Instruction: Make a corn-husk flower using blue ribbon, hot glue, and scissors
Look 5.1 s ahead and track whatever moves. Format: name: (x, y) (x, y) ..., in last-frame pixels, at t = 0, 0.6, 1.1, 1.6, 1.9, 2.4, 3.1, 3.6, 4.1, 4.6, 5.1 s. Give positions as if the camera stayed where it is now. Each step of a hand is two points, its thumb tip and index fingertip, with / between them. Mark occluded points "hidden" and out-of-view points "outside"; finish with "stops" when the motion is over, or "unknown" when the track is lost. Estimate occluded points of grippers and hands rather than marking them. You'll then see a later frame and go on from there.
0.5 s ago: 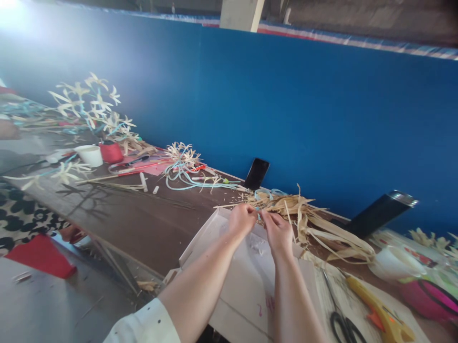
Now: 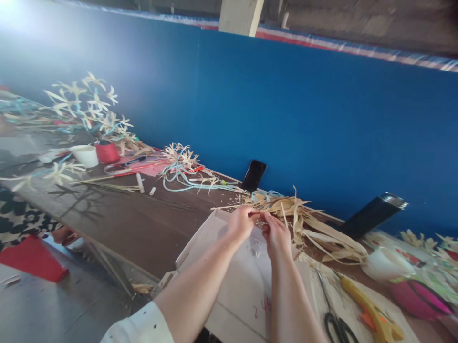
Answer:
thin corn-husk fiber: (259, 213) (256, 213) (268, 210) (274, 213) (270, 212) (275, 214) (270, 210) (265, 205) (261, 208) (244, 196) (260, 203)
left hand: (260, 214)/(262, 213) (252, 213)/(254, 215) (259, 211)/(263, 211) (260, 209)/(255, 214) (260, 208)/(256, 218) (272, 214)/(276, 213) (268, 210)/(264, 214) (262, 203)/(263, 206) (265, 215)/(263, 219) (241, 191)/(240, 194) (255, 198)/(255, 202)
right hand: (266, 211)/(262, 212) (260, 213)/(258, 215) (284, 213)/(282, 212) (296, 216)/(299, 218) (286, 210)/(282, 218) (281, 213)/(285, 229) (285, 210)/(279, 211) (292, 207)/(271, 202) (279, 208)/(259, 204) (306, 218)/(313, 214) (263, 210)/(262, 205)

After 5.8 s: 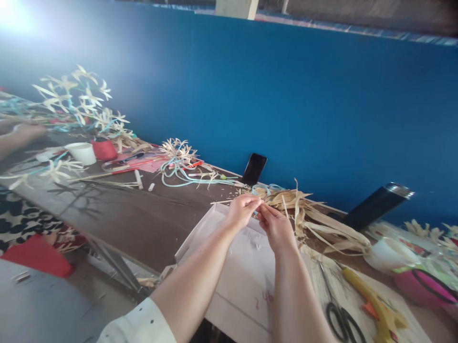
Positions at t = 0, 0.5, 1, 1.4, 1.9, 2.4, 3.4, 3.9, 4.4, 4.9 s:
left hand: (261, 200)/(264, 201) (263, 209)/(272, 203) (261, 212)/(271, 203) (247, 199)/(254, 190) (248, 199)/(256, 192) (249, 200)/(257, 194) (255, 202)/(265, 195) (261, 205)/(266, 195) (262, 203)/(267, 197) (259, 193)/(263, 197)
right hand: (261, 206)/(260, 203) (268, 205)/(266, 204) (267, 205)/(269, 205) (271, 204)/(272, 202) (267, 211)/(268, 201) (272, 209)/(273, 206) (267, 204)/(267, 204) (282, 199)/(265, 199) (280, 199)/(264, 202) (281, 199)/(261, 197)

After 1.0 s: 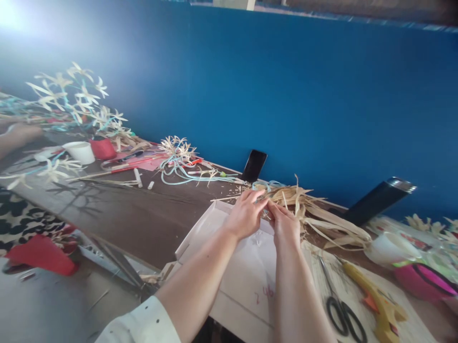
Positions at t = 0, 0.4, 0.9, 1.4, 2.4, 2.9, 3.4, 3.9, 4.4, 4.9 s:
thin corn-husk fiber: (268, 198) (260, 194) (259, 194) (262, 197) (264, 195) (264, 194) (264, 196) (262, 193) (266, 212) (253, 190)
left hand: (262, 209)/(272, 200) (248, 196)/(254, 187) (248, 196)/(256, 189) (250, 197)/(258, 191) (256, 198)/(265, 191) (262, 202)/(267, 192) (263, 199)/(267, 193) (259, 190)/(263, 193) (270, 205)/(275, 220) (254, 187)/(250, 203)
right hand: (268, 201)/(269, 202) (271, 200)/(272, 199) (268, 207)/(269, 197) (273, 206)/(273, 203) (268, 201)/(267, 201) (282, 196)/(265, 196) (281, 195)/(265, 198) (281, 196)/(261, 193) (308, 202)/(273, 189) (298, 203)/(279, 189)

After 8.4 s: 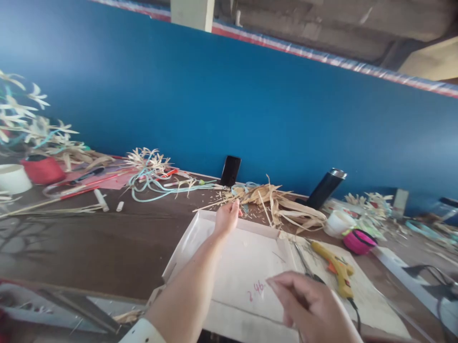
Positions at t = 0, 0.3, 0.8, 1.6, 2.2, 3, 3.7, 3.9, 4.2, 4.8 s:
split dried corn husk: (301, 215) (301, 215) (298, 216) (309, 181) (272, 183) (240, 185) (246, 194) stops
left hand: (239, 199)/(240, 216) (239, 200)/(240, 216) (240, 201)/(240, 216) (240, 200)/(241, 216) (243, 201)/(244, 202) (233, 198)/(233, 198) (240, 201)/(237, 205) (241, 202)/(238, 205) (244, 202)/(240, 200) (242, 205)/(241, 205)
right hand: (274, 277)/(273, 291) (294, 251)/(304, 270) (296, 226)/(297, 224) (316, 189)/(313, 190) (285, 186)/(277, 185) (239, 197)/(242, 196) (248, 201)/(250, 201) stops

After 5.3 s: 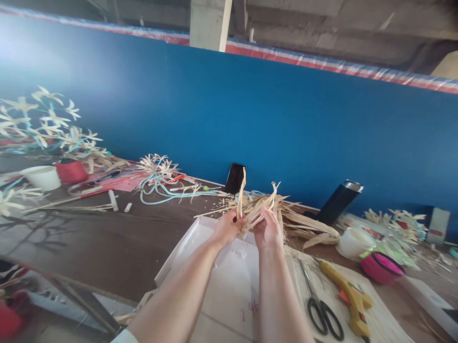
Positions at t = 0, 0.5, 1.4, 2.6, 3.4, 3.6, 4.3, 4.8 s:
split dried corn husk: (252, 210) (255, 214) (238, 200) (243, 201) (244, 199) (243, 200) (245, 201) (237, 200)
left hand: (247, 218)/(246, 220) (253, 223)/(250, 225) (237, 209)/(236, 211) (238, 210)/(235, 215) (238, 211)/(238, 214) (238, 212)/(238, 213) (238, 212)/(238, 215) (240, 208)/(239, 211)
right hand: (263, 207)/(264, 212) (270, 207)/(272, 209) (242, 211)/(242, 210) (242, 213)/(241, 214) (242, 212)/(242, 215) (242, 213)/(242, 213) (243, 215)/(242, 215) (250, 213)/(249, 214)

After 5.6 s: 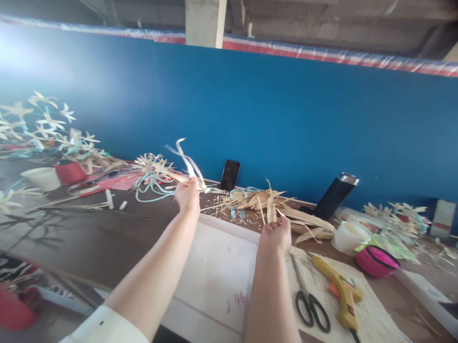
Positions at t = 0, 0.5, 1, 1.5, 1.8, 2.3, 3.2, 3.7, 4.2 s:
split dried corn husk: (188, 172) (241, 187) (242, 192) stops
narrow corn-husk strip: (279, 217) (263, 208) (252, 205) (246, 207) (250, 208) (257, 211) (241, 206) (245, 209) (243, 201)
left hand: (199, 178)/(198, 179) (245, 183)/(235, 178) (253, 204)/(252, 207) (241, 210)/(241, 212) (240, 210)/(240, 213) (240, 213)/(240, 215) (238, 208)/(237, 212) (237, 214)/(237, 214) (232, 204)/(235, 205)
right hand: (282, 213)/(283, 222) (265, 205)/(266, 208) (255, 204)/(256, 205) (254, 204)/(255, 206) (265, 206)/(268, 210) (276, 207)/(280, 211) (243, 205)/(248, 204) (254, 206)/(258, 203) (250, 205)/(254, 203)

